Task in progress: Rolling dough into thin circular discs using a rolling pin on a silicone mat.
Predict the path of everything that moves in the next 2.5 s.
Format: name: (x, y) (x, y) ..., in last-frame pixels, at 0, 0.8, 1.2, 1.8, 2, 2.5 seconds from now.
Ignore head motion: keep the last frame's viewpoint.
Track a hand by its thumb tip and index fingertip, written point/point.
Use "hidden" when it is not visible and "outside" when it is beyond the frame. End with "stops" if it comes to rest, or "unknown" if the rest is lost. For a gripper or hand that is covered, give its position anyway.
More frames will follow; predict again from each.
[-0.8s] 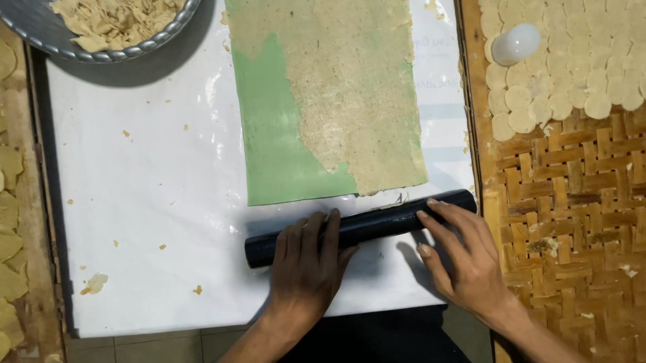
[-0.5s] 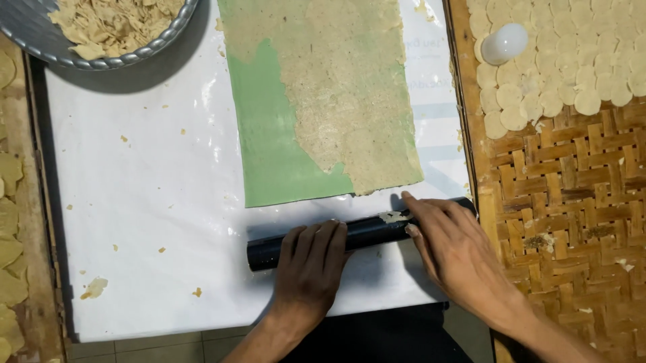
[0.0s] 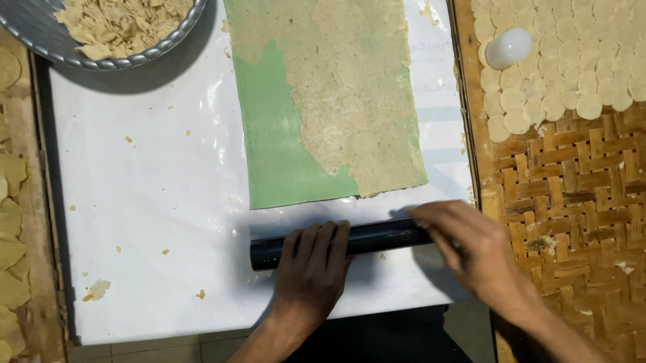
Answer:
black rolling pin: (363, 238) (294, 198) (297, 200) (295, 199) (299, 203) (293, 212)
small dough scrap: (389, 210) (377, 200) (368, 206) (437, 193) (478, 177) hidden
left hand: (353, 245)/(345, 222) (333, 233)/(321, 196) (333, 234)/(321, 197) (330, 236)/(321, 198) (329, 233)/(327, 199) (325, 240)/(317, 207)
right hand: (427, 229)/(411, 211) (390, 192)/(383, 200) (379, 203)/(364, 203) (454, 205)/(439, 185) (491, 193)/(483, 169) (357, 177)/(350, 169)

